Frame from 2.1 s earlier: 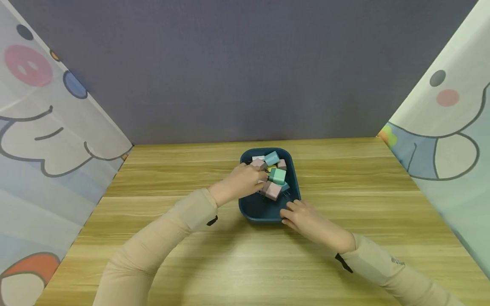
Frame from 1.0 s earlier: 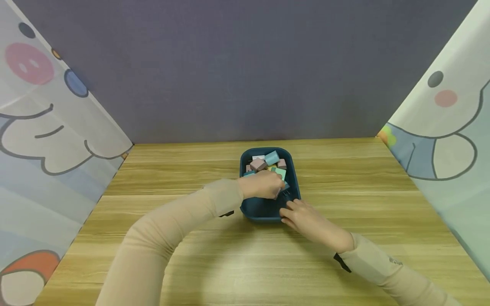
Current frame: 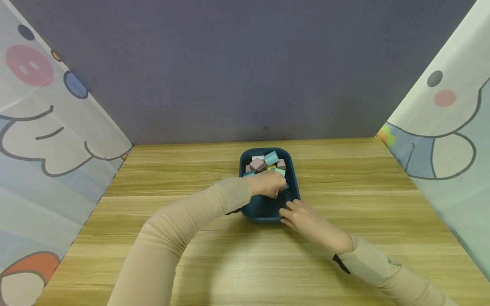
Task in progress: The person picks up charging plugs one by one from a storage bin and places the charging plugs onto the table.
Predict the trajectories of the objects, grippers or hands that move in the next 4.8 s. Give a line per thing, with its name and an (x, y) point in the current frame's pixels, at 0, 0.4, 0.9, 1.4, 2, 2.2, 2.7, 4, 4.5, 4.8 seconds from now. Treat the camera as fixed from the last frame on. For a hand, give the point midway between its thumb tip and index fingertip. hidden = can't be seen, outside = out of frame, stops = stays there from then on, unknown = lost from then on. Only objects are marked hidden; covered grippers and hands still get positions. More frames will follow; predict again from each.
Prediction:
pink charging plug: (274, 193) (275, 188) (271, 181) (256, 172) (241, 166) (239, 164) (234, 163) hidden hidden hidden
left hand: (278, 195) (277, 190) (272, 180) (256, 169) (241, 163) (236, 160) (229, 162) (228, 170) stops

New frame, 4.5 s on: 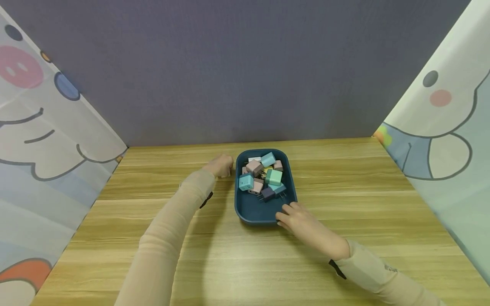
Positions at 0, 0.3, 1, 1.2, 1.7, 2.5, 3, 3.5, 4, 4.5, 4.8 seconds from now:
left hand: (225, 173) (226, 173) (231, 168) (232, 166) (236, 162) (257, 165) (273, 171) (282, 175) (284, 180) stops

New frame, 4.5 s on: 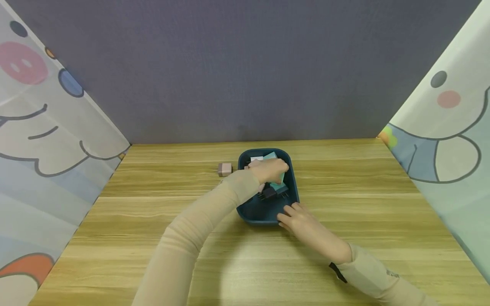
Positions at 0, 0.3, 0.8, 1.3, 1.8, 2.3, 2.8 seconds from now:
mint green charging plug: (279, 178) (280, 178) (279, 178) (278, 176) (275, 173) (268, 171) (261, 169)
left hand: (285, 182) (284, 182) (282, 182) (283, 180) (279, 176) (271, 175) (262, 172)

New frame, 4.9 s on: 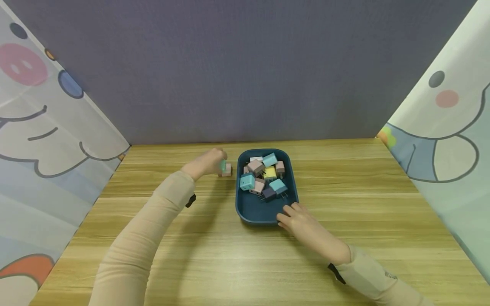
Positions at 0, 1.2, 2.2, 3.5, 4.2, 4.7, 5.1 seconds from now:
mint green charging plug: (222, 166) (209, 168) (207, 169) stops
left hand: (222, 167) (207, 167) (204, 169) (205, 173) (207, 172) (213, 170) (218, 174)

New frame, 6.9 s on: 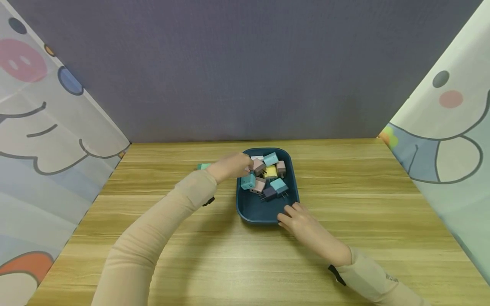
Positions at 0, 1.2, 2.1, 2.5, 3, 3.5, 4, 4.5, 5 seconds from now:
light blue charging plug: (248, 181) (249, 182) (249, 181) (250, 179) (248, 173) (245, 170) (239, 168) (230, 166) (220, 165)
left hand: (250, 174) (255, 184) (253, 184) (254, 182) (253, 175) (249, 173) (240, 169) (230, 167) (219, 167)

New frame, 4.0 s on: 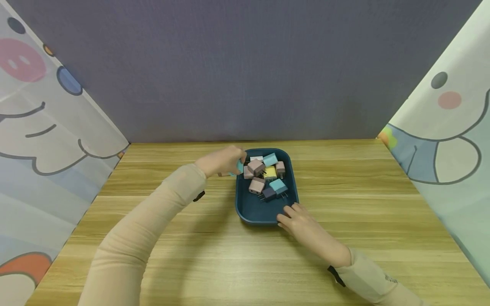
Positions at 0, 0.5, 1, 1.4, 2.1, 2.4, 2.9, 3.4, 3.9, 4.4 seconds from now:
light blue charging plug: (238, 168) (230, 166) (220, 165) (210, 166) (198, 166) (196, 167) (192, 169) (190, 171) stops
left hand: (240, 170) (229, 168) (219, 168) (207, 167) (195, 168) (192, 169) (188, 171) (186, 174) stops

